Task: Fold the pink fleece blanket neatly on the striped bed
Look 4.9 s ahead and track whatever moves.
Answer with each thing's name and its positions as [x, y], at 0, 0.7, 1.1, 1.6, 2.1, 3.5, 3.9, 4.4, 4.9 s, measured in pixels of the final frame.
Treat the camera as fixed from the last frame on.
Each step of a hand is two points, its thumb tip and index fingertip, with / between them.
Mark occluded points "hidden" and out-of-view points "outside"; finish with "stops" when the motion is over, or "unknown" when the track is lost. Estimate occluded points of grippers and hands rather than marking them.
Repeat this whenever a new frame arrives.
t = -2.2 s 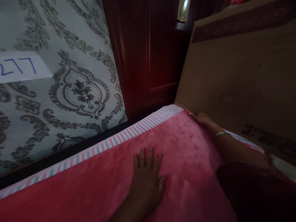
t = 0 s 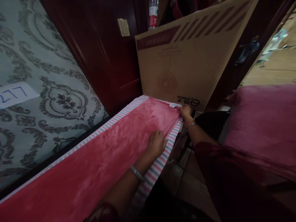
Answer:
pink fleece blanket: [102, 163] [119, 146] [105, 168] [84, 202] stops
left hand: [165, 141]/[163, 138] [170, 127]/[171, 127] [143, 141]/[145, 132] [118, 191]/[117, 173] outside/[94, 205] outside outside outside outside
right hand: [178, 108]/[181, 106] [180, 109]/[181, 106] [181, 110]/[185, 108] [154, 138]/[154, 130] [132, 166]/[128, 153] [136, 160]/[134, 152] [119, 209]/[111, 204] [123, 207]/[114, 203] [123, 209]/[115, 205]

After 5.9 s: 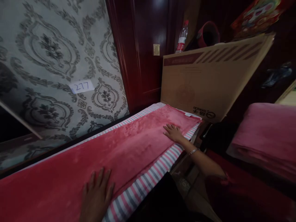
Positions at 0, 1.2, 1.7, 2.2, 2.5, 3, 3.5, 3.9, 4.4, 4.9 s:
left hand: [109, 186]/[108, 172] [134, 141]/[132, 134] [134, 142]/[132, 135] [134, 145]/[132, 138] [135, 144]/[133, 137] [135, 143]/[133, 136] [135, 142]/[133, 135] [136, 142]/[132, 134] [104, 144]/[99, 141] [107, 145]/[101, 142]
right hand: [164, 132]/[163, 126] [165, 118]/[166, 114] [168, 113]/[168, 110] [163, 110]/[164, 108] [163, 109]/[164, 108] [151, 116]/[151, 114] [160, 116]/[160, 113] [154, 118]/[154, 114] [118, 137]/[116, 132] [152, 120]/[154, 116]

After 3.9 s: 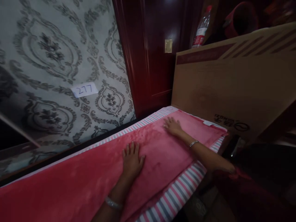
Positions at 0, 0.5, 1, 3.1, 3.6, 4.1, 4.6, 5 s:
left hand: [142, 155]/[137, 144] [106, 154]/[101, 149] [108, 156]/[102, 150] unknown
right hand: [164, 125]/[164, 120] [121, 147]/[120, 140] [162, 127]/[163, 122] [200, 131]/[199, 127] [192, 130]/[193, 128] [146, 153]/[144, 145] stops

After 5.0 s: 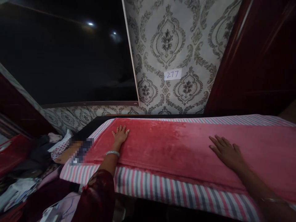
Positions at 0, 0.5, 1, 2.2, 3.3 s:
left hand: [128, 130]/[125, 126] [127, 131]/[124, 127] [127, 131]/[124, 128] [139, 124]/[137, 121] [144, 144]/[146, 136]
right hand: [212, 146]/[210, 138] [154, 136]/[154, 129] [152, 135]/[154, 129] [218, 129]/[222, 126] [240, 161]/[243, 153]

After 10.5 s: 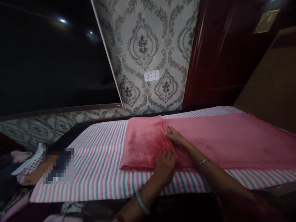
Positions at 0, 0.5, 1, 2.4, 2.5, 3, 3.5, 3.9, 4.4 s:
pink fleece blanket: [190, 141] [189, 141] [187, 142] [190, 140] [190, 141] [183, 142] [176, 130] [178, 126] [178, 126]
left hand: [171, 159]/[174, 159] [176, 161]/[176, 156] [174, 163]/[174, 160] [127, 165]/[126, 153] [126, 167]/[126, 155] [123, 169]/[123, 170] [123, 171]/[124, 167] [125, 169]/[123, 163] [120, 175]/[122, 170]
right hand: [165, 132]/[165, 126] [166, 126]/[167, 121] [164, 121]/[166, 116] [174, 152]/[178, 138] [177, 153]/[178, 139] [147, 124]/[144, 122] [134, 119]/[135, 121] [132, 121]/[136, 123] [135, 117]/[136, 119]

